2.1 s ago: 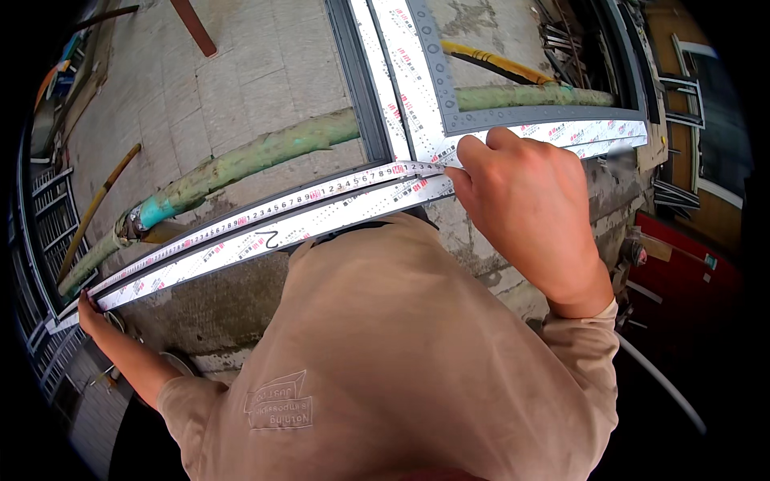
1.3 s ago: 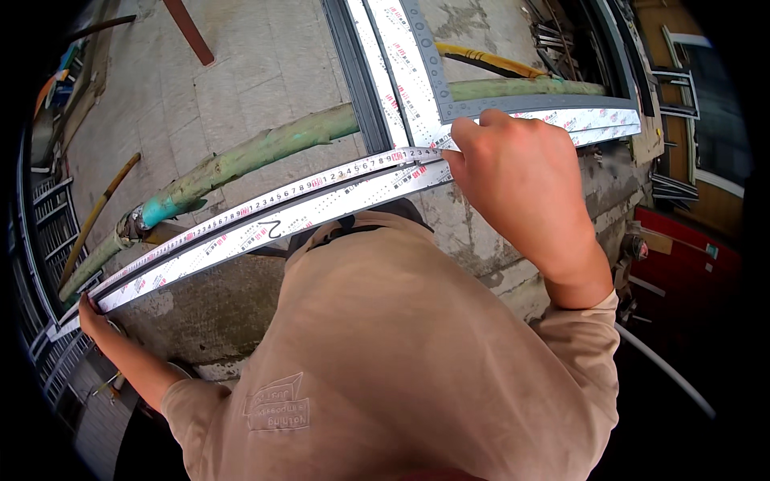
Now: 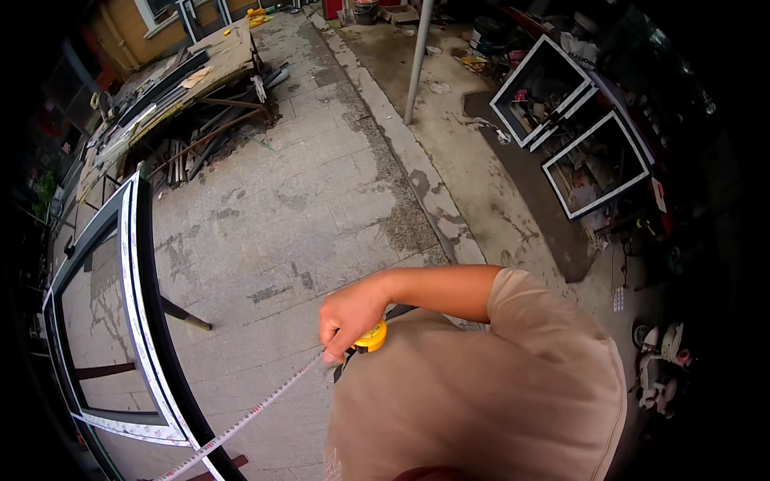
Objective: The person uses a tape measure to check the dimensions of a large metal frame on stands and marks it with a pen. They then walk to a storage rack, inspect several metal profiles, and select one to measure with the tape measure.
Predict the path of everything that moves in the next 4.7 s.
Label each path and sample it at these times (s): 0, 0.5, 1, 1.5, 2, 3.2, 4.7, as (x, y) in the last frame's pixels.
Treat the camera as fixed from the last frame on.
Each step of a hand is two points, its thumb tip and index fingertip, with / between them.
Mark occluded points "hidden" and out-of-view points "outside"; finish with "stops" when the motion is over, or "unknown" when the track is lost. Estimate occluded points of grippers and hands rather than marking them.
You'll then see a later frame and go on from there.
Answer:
yellow tape measure: (371, 337) (473, 258) (503, 168) (562, 166) (505, 159) (572, 178) (538, 117)
short gray metal strip: hidden hidden hidden (659, 173) (659, 173) (660, 176) (593, 80)
left hand: outside (262, 118)/(265, 114) (501, 139)/(502, 155) (572, 155)/(567, 168) (516, 161)/(510, 166) (577, 182)/(574, 190) (535, 105)/(535, 116)
right hand: (332, 362)/(348, 358) (445, 240)/(440, 253) (513, 146)/(493, 153) (572, 172)/(555, 174) (630, 168)/(620, 171) (659, 179)/(660, 179) (608, 97)/(607, 98)

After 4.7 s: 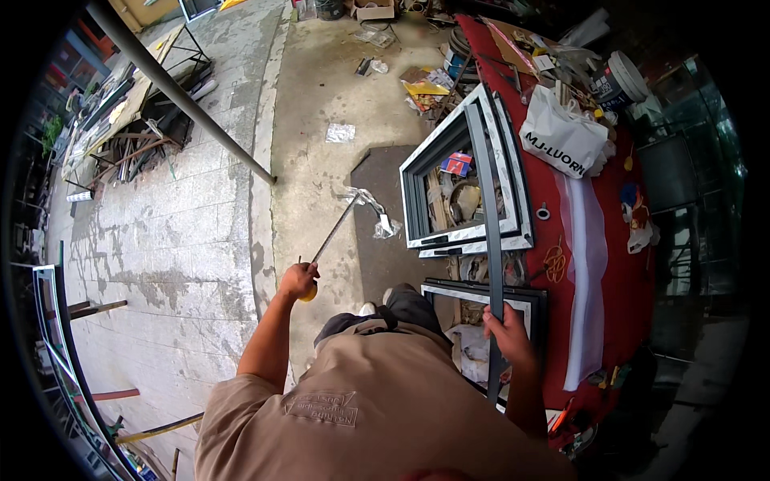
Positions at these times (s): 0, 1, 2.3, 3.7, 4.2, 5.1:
yellow tape measure: (307, 290) (267, 192) (234, 47) (185, 2) (166, 18) (139, 47)
short gray metal strip: (494, 250) (361, 75) outside outside (162, 15) (124, 61)
left hand: (316, 266)/(315, 280) (264, 176)/(272, 187) (231, 41)/(237, 46) outside/(183, 2) (165, 16)/(162, 20) (135, 51)/(135, 53)
right hand: (488, 315)/(489, 312) (373, 99)/(382, 103) outside outside (165, 16)/(164, 17) (140, 33)/(138, 35)

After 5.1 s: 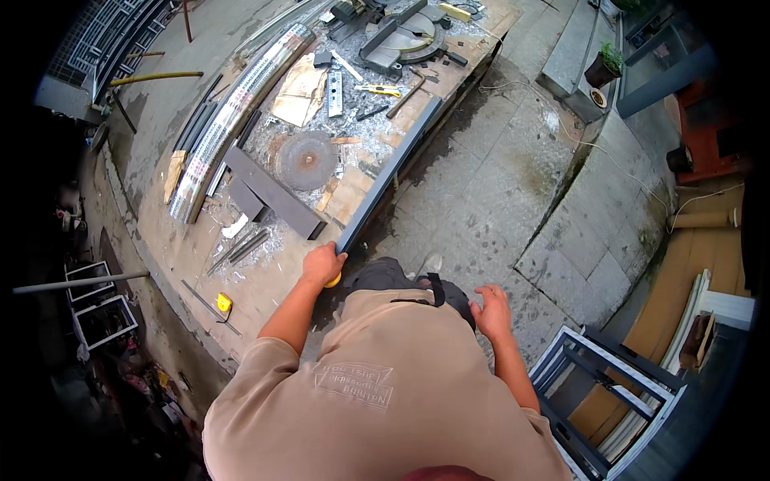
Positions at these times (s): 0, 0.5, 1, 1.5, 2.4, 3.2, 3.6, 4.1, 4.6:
yellow tape measure: (332, 279) hidden hidden hidden (460, 132) (528, 32) (543, 15) outside outside
short gray metal strip: (371, 202) (369, 180) (374, 161) (383, 150) (412, 106) hidden hidden hidden hidden
left hand: (344, 257)/(331, 254) (357, 203)/(350, 203) (364, 197)/(354, 195) (363, 190)/(351, 180) (473, 122)/(470, 129) (535, 30)/(533, 33) (547, 12)/(547, 15) outside outside
right hand: (474, 305)/(479, 292) (513, 221)/(514, 210) (509, 193)/(510, 186) (516, 192)/(516, 187) (566, 111)/(564, 113) (588, 127)/(586, 131) (586, 19)/(586, 22) outside outside

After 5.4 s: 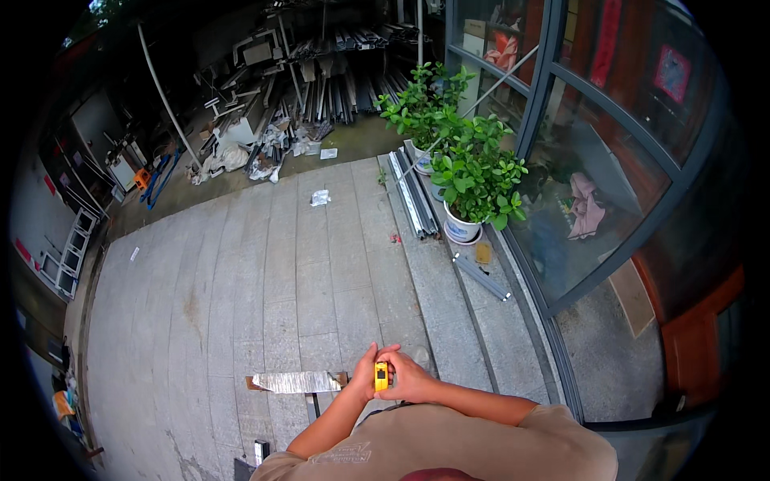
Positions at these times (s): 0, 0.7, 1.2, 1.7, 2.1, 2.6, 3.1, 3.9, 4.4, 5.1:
yellow tape measure: (383, 375) (385, 219) (429, 216) (401, 155) (379, 133) (368, 111) (355, 71) (351, 76) (352, 77) (378, 105)
left hand: (371, 342)/(397, 346) (290, 168)/(290, 165) unknown
right hand: (378, 392)/(379, 360) (379, 225)/(384, 217) (423, 216)/(428, 220) (397, 153)/(401, 156) (375, 131)/(381, 134) (365, 109)/(369, 113) (355, 69)/(352, 71) (353, 84)/(354, 86) (363, 102)/(364, 105) (375, 105)/(377, 106)

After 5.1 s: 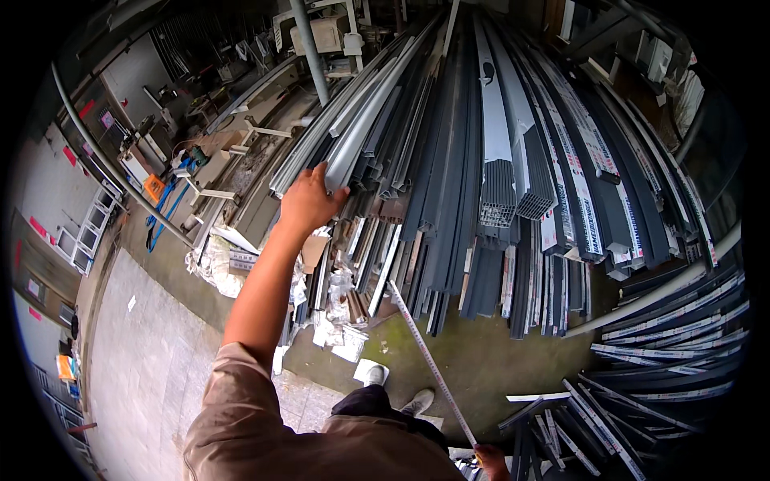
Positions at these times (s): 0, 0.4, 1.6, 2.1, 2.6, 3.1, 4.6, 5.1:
yellow tape measure: (478, 455) (460, 458) (446, 454) (440, 464) (441, 459) (444, 468) (460, 471) (457, 466)
long silver-white metal profile: (366, 118) (366, 115) (332, 119) (328, 111) stops
long dark gray flat metal profile: (455, 180) (455, 180) (455, 180) (455, 180) (455, 180) (455, 180) (469, 211) (461, 202)
left hand: (343, 190)/(321, 163) (338, 192)/(323, 168) (289, 187)/(276, 163) (329, 210)/(332, 193) (392, 247)/(387, 237) (395, 236)/(398, 234) (442, 270)/(458, 283) (429, 274)/(441, 278)
right hand: (475, 448)/(475, 452) (455, 454)/(458, 445) (447, 441)/(443, 447) (440, 450)/(438, 458) (441, 447)/(438, 457) (443, 454)/(438, 463) (462, 455)/(455, 465) (462, 451)/(454, 458)

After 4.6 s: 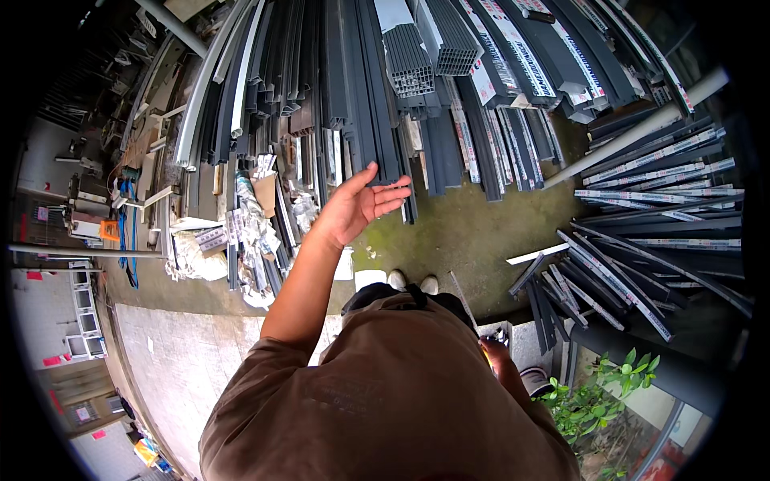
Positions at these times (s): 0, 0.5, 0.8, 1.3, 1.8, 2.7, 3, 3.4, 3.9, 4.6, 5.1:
yellow tape measure: (486, 354) (481, 350) (493, 339) (530, 297) (544, 284) (523, 308) (525, 306) (529, 303) (534, 302) (533, 292) (532, 285)
long dark gray flat metal profile: (365, 90) (346, 85) (369, 66) outside stops
wrapped bundle of gray metal profiles: (401, 36) (401, 36) (401, 36) (401, 36) (392, 4) outside outside outside outside stops
left hand: (371, 162)/(396, 169) (358, 173)/(375, 171) (371, 173)/(384, 173) (363, 176)/(338, 164) (422, 65)/(368, 41) (403, 45)/(359, 15) outside outside (521, 27)/outside (508, 49)/(489, 12) (510, 40)/(500, 22)
right hand: (482, 337)/(480, 349) (480, 334)/(476, 343) (490, 333)/(487, 343) (521, 279)/(521, 288) (532, 268)/(533, 277) (514, 298)/(510, 304) (516, 296)/(514, 303) (519, 290)/(519, 299) (523, 289)/(526, 297) (515, 293)/(516, 301) (519, 273)/(520, 282)

